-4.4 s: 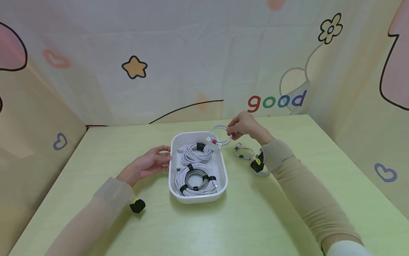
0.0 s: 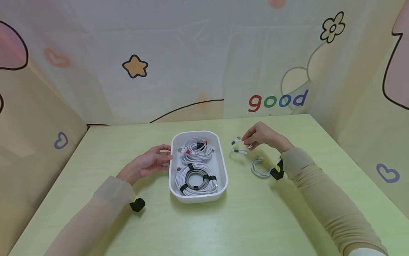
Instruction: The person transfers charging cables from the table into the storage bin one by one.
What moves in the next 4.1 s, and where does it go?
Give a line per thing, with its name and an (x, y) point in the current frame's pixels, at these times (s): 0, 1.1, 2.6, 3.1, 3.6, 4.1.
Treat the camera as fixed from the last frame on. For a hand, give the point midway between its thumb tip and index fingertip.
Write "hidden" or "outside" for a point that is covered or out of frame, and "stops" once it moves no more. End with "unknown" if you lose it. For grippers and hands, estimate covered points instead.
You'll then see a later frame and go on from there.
small coiled white cable with dark ties: (240, 146) (222, 148) (201, 179) stops
right hand: (244, 141) (223, 142) (232, 143) (258, 155) (261, 160) (260, 158)

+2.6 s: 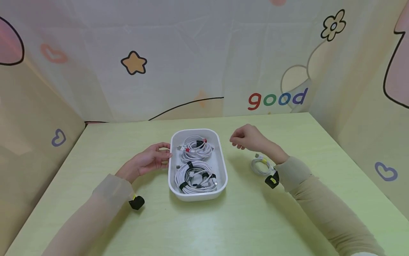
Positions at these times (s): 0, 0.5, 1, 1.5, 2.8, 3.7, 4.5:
coiled plain white cable: (261, 166) (261, 166) (261, 166) (260, 163) (245, 151) (231, 147) (217, 152)
right hand: (231, 141) (257, 153) (261, 158) (259, 156) (245, 146) (231, 142) (218, 146)

